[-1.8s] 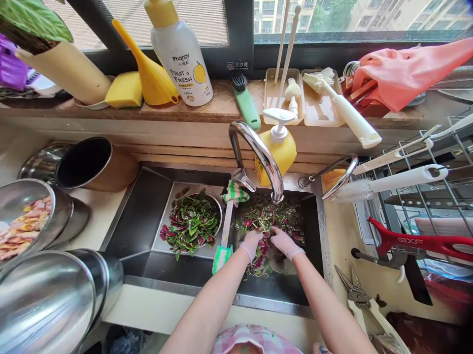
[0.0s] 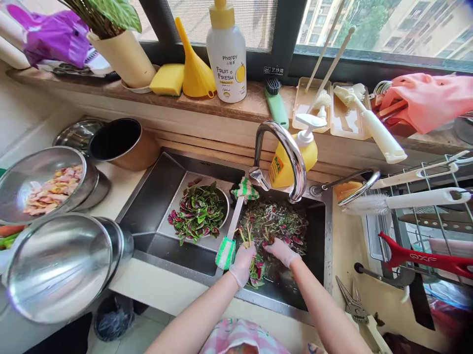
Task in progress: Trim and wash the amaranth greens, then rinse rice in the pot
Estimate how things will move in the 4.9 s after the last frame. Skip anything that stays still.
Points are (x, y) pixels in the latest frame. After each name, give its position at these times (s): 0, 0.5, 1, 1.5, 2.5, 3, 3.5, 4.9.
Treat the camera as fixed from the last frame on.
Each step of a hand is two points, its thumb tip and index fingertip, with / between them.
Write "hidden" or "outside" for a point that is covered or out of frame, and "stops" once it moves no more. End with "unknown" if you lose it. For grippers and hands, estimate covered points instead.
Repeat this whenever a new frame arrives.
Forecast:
white-handled kitchen shears: (359, 315) (359, 315) (359, 315) (358, 319) (290, 276) (364, 312) stops
bunch of amaranth greens: (253, 260) (256, 263) (258, 263) (255, 270) (236, 266) (189, 231) (198, 252) (193, 213)
left hand: (258, 242)/(254, 244) (255, 237)/(257, 242) (265, 249)/(265, 253) (271, 255)/(263, 259) (243, 241)/(244, 249) (198, 214)/(199, 219) (221, 252)/(218, 256) (211, 213)/(207, 209)
right hand: (265, 245)/(264, 241) (263, 266)/(256, 254) (301, 283)/(298, 267) (355, 342)/(379, 329) (297, 296)/(291, 290) unknown

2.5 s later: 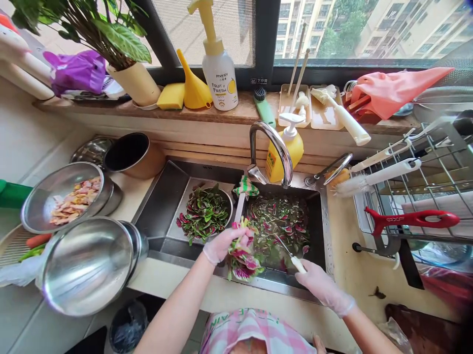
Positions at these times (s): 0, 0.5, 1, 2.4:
white-handled kitchen shears: (293, 260) (362, 283) stops
bunch of amaranth greens: (242, 252) (199, 226) (209, 238) (200, 212)
left hand: (247, 229)/(249, 237) (205, 210)/(206, 215) (228, 237)/(226, 242) (216, 211)/(213, 208)

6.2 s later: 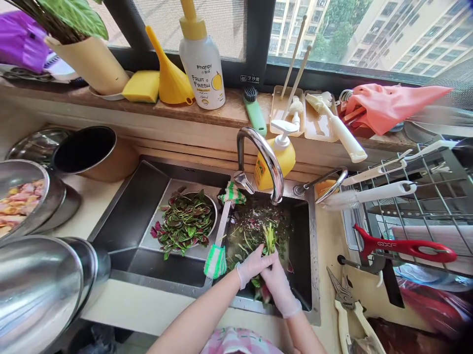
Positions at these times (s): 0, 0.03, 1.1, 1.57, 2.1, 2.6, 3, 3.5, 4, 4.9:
white-handled kitchen shears: (347, 301) (347, 301) (347, 301) (347, 301) (350, 299) (287, 293) (293, 301) (295, 305) (293, 306) (307, 308)
bunch of amaranth greens: (265, 260) (263, 260) (256, 266) (258, 273) (246, 264) stops
left hand: (276, 257)/(272, 246) (275, 256)/(272, 246) (244, 239)/(265, 249) (272, 274)/(272, 258) (256, 274)/(258, 260) (259, 275)/(260, 261) (260, 276)/(259, 264) (252, 263)/(253, 264) (255, 269)/(256, 268) (255, 265)/(257, 263)
right hand: (260, 263)/(265, 247) (258, 267)/(263, 248) (267, 282)/(264, 280) (304, 308)/(313, 288) (358, 322)/(364, 313) (295, 316)/(291, 310) (299, 317)/(295, 310) (301, 323)/(298, 318) (299, 321)/(297, 316) (308, 328)/(305, 327)

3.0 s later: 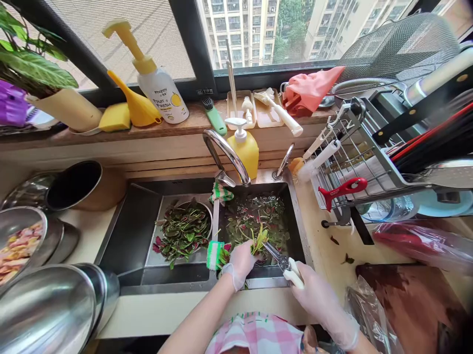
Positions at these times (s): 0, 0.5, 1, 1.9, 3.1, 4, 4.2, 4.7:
white-handled kitchen shears: (288, 267) (291, 272) (290, 273) (301, 270) (298, 275) (299, 278) (303, 278) (303, 269)
left hand: (258, 257)/(256, 247) (249, 247)/(251, 249) (252, 252)/(254, 251) (252, 249)/(255, 247) (247, 253)/(256, 247) (252, 253)/(258, 248) (249, 253)/(257, 247) (256, 253)/(257, 248)
right hand: (294, 279)/(292, 275) (298, 284)/(296, 282) (297, 282)/(296, 281) (304, 286)/(302, 286) (303, 289)/(302, 286) (305, 291)/(304, 286) (305, 291)/(304, 286) (306, 282)/(302, 273)

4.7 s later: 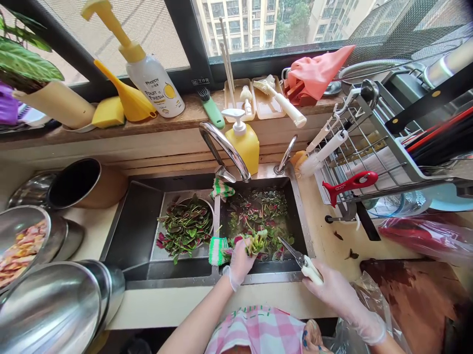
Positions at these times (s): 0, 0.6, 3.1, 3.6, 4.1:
white-handled kitchen shears: (305, 265) (291, 259) hidden (334, 254) (334, 254)
bunch of amaranth greens: (249, 247) (253, 246) (175, 221) (176, 225) (176, 225)
left hand: (258, 249)/(259, 244) (263, 249)/(265, 241) (187, 222)/(180, 210) (214, 236)/(215, 227) (251, 228)/(251, 233)
right hand: (308, 277)/(305, 269) (295, 272)/(293, 264) unknown

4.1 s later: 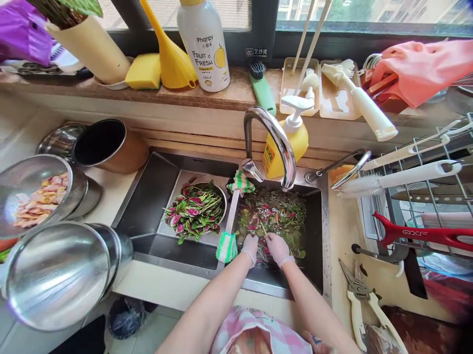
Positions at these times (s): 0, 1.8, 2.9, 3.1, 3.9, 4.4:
bunch of amaranth greens: (260, 244) (243, 256) (247, 245) (243, 245) (260, 246) (232, 232)
left hand: (263, 229)/(262, 234) (243, 245)/(248, 247) (251, 234)/(251, 241) (252, 235)/(252, 234) (264, 234)/(267, 229) (236, 221)/(239, 222)
right hand: (271, 238)/(268, 239) (263, 235)/(260, 230) (288, 243)/(283, 242) unknown

